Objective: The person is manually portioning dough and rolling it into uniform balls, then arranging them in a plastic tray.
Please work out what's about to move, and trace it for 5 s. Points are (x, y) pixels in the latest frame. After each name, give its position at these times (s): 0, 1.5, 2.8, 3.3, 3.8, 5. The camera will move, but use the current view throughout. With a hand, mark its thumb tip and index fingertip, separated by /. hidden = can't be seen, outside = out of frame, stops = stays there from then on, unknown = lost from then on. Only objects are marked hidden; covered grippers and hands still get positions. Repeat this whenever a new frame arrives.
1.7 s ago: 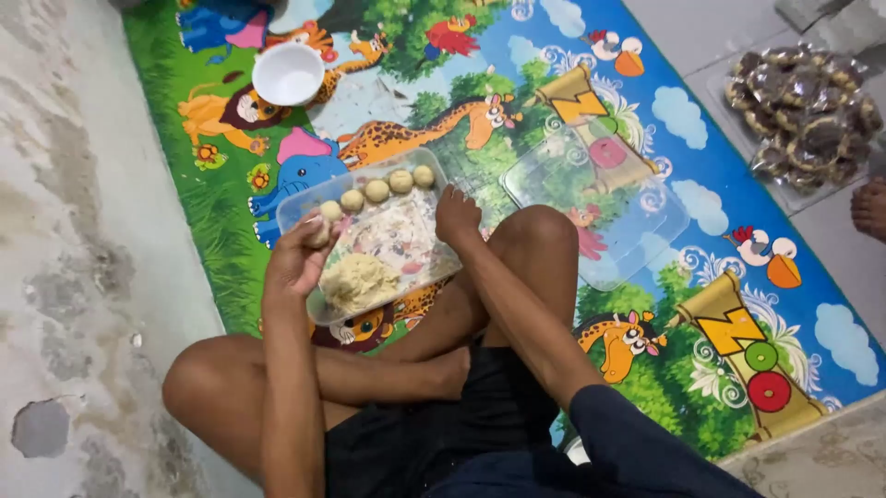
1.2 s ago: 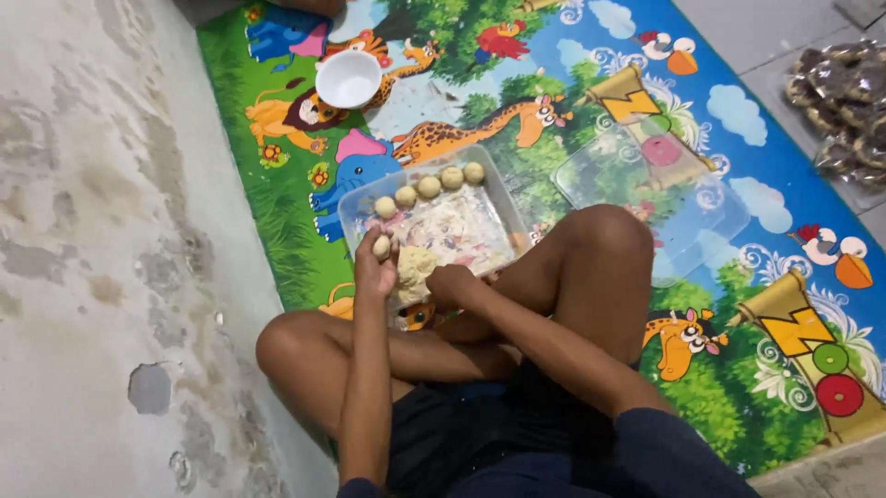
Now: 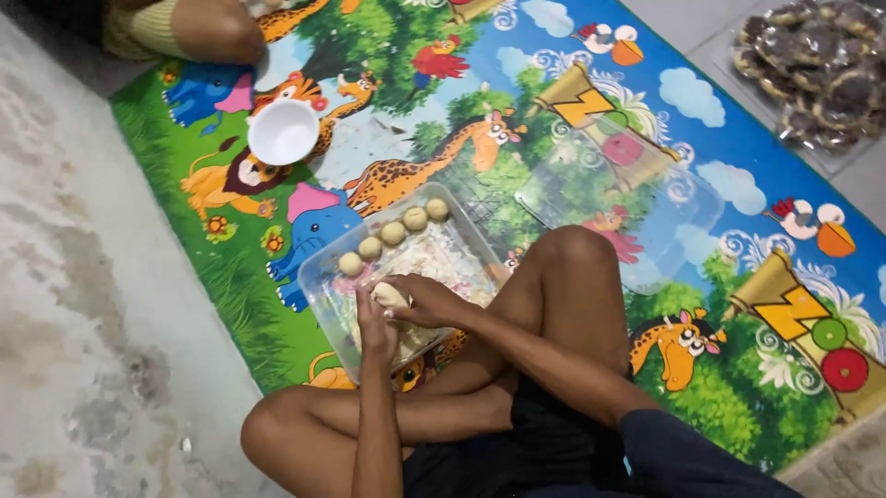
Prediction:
small piece of dough: (389, 296) (385, 339) (411, 320) (415, 321) hidden (398, 307)
left hand: (360, 284)/(383, 278) (390, 340)/(391, 340) (424, 328)/(424, 312) (418, 321)/(419, 317) (370, 311)/(376, 320) (398, 315)/(393, 298)
right hand: (389, 310)/(382, 274) (400, 315)/(401, 292) (411, 284)/(404, 291) (404, 284)/(414, 302) (410, 283)/(421, 301) (393, 327)/(387, 272)

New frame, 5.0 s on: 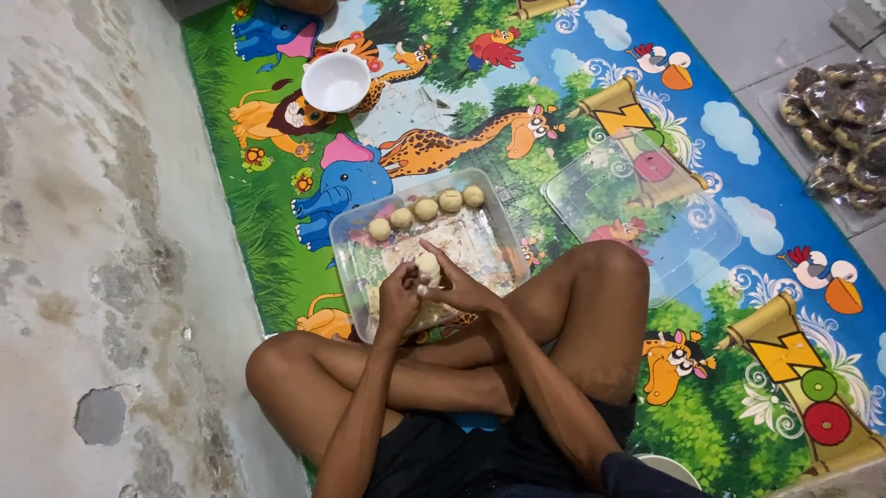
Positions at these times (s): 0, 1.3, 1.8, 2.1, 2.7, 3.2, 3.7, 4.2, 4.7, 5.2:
small piece of dough: (428, 270) (430, 276) (441, 278) (441, 274) (437, 266) (455, 267) (427, 278) (437, 277) (432, 290) (442, 280)
left hand: (425, 279)/(423, 262) (430, 278)/(442, 277) (429, 279)/(430, 290) (426, 272)/(455, 279) (422, 273)/(432, 287) (428, 269)/(452, 277) (445, 274)/(442, 279) (422, 263)/(446, 270) (432, 273)/(437, 279) (440, 275)/(438, 265)
right hand: (422, 286)/(424, 234) (431, 258)/(416, 260) (418, 288)/(411, 265) (445, 249)/(433, 256) (443, 256)/(418, 268) (435, 258)/(428, 268) (407, 291)/(406, 263) (419, 285)/(425, 272) (415, 296)/(406, 264) (416, 281)/(424, 288)

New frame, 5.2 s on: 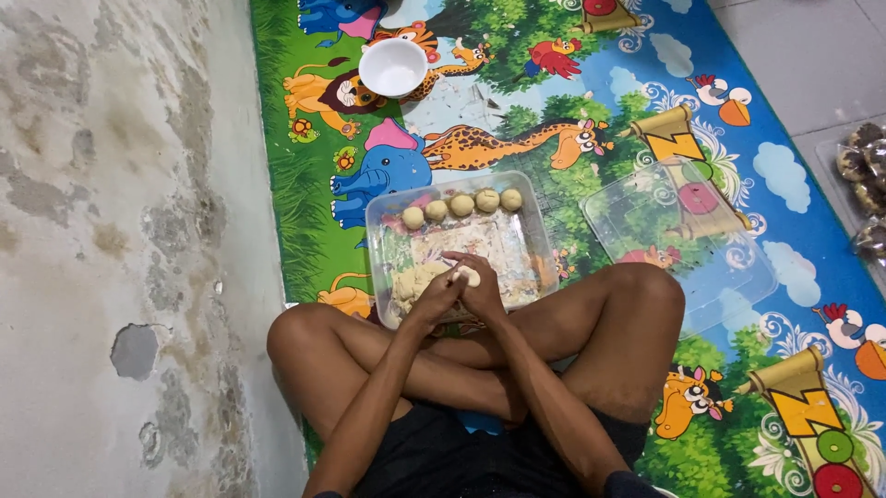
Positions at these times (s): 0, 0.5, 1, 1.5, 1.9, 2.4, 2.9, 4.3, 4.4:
left hand: (466, 271)/(464, 262) (470, 270)/(465, 276) (469, 268)/(471, 268) (472, 267)/(475, 277) (474, 270)/(475, 279) (474, 268)/(475, 279) (468, 270)/(462, 289) (462, 265)/(475, 295) (464, 266)/(471, 296)
right hand: (445, 272)/(450, 282) (449, 289)/(440, 271) (456, 283)/(447, 283) (459, 276)/(458, 285) (453, 277)/(456, 283) (452, 276)/(455, 281) (449, 278)/(452, 273) (464, 268)/(461, 276) (465, 268)/(460, 279)

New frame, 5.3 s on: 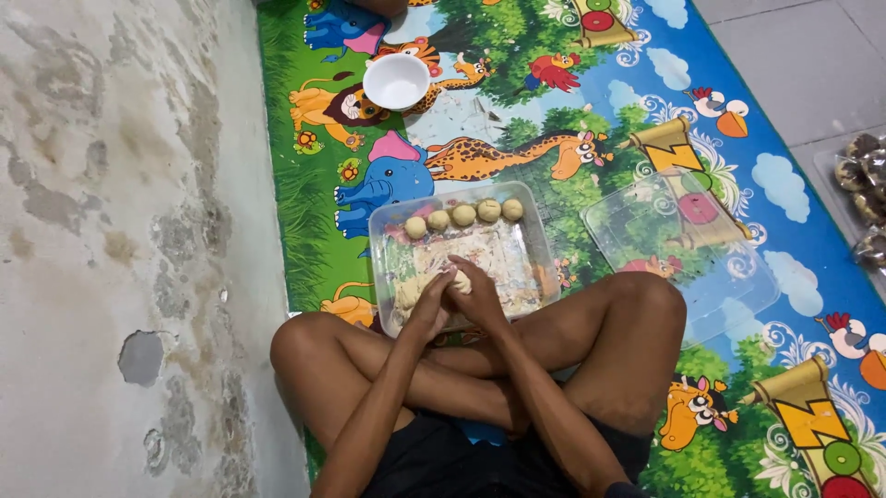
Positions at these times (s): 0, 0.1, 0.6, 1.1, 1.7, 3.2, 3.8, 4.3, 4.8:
left hand: (458, 275)/(465, 273) (460, 274)/(468, 271) (465, 273)/(472, 299) (462, 280)/(455, 275) (459, 276)/(465, 277) (440, 272)/(432, 281) (494, 301)/(463, 261) (496, 308)/(473, 267) (494, 296)/(461, 253)
right hand: (452, 284)/(456, 274) (455, 279)/(459, 274) (451, 277)/(456, 283) (445, 292)/(464, 243) (455, 281)/(451, 278) (458, 282)/(459, 253) (461, 259)/(452, 262) (484, 253)/(479, 261) (487, 254)/(446, 259)

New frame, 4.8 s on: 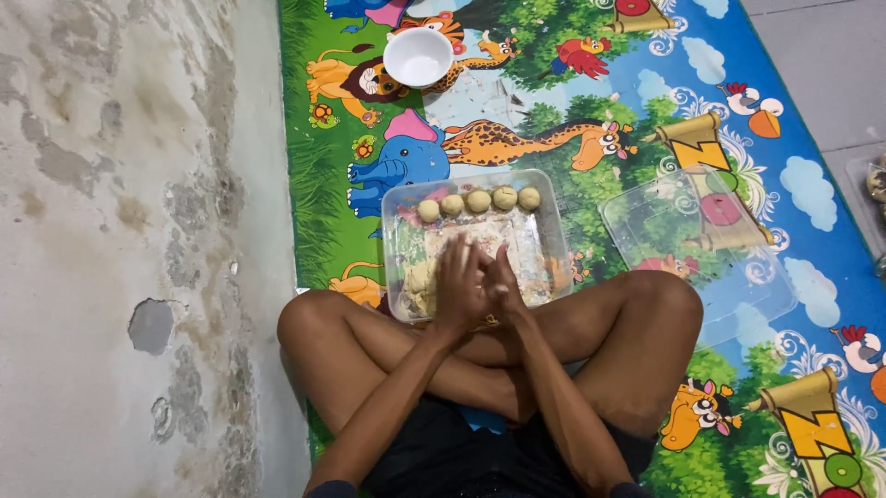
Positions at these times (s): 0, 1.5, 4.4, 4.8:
small piece of dough: hidden hidden (442, 403) (506, 407)
left hand: (510, 286)/(478, 240) (503, 332)/(492, 300) (399, 407)/(420, 330) (442, 423)/(459, 350)
right hand: (505, 243)/(461, 245) (481, 275)/(477, 261) (483, 406)/(464, 343) (532, 374)/(499, 309)

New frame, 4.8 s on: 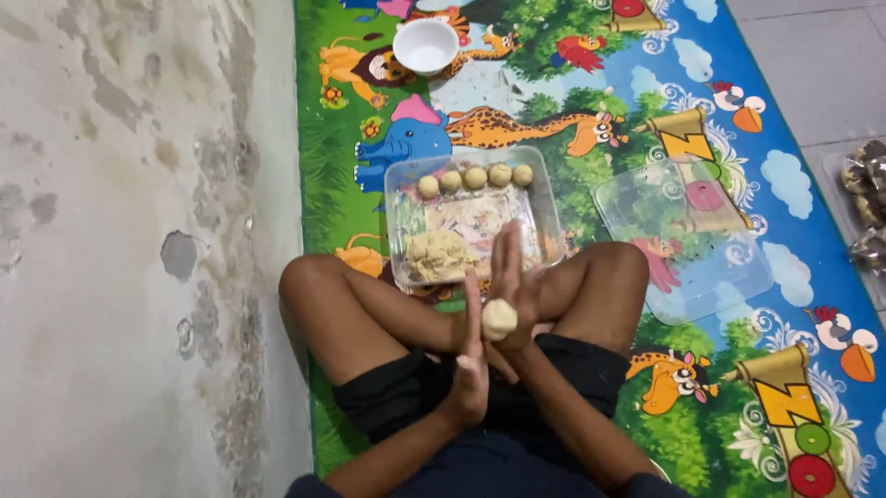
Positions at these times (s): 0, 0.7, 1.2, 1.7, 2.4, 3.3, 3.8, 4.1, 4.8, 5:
small piece of dough: (498, 320) (478, 288) (465, 244) (481, 235) (489, 243) (471, 243) (480, 240) (490, 253) (475, 243) (472, 250)
left hand: (441, 330)/(461, 274) (479, 280)/(488, 260) (459, 218)/(475, 230) (477, 242)/(482, 239) (477, 241)/(475, 237) (464, 233)/(470, 231) (487, 240)/(488, 231) (491, 251)/(500, 258) (468, 257)/(474, 277) (481, 259)/(483, 272)
right hand: (523, 289)/(498, 237) (485, 253)/(522, 210) (469, 268)/(470, 216) (477, 244)/(478, 217) (472, 249)/(475, 215) (468, 255)/(470, 219) (494, 226)/(474, 226) (498, 225)/(479, 238) (473, 238)/(460, 253) (479, 237)/(472, 255)

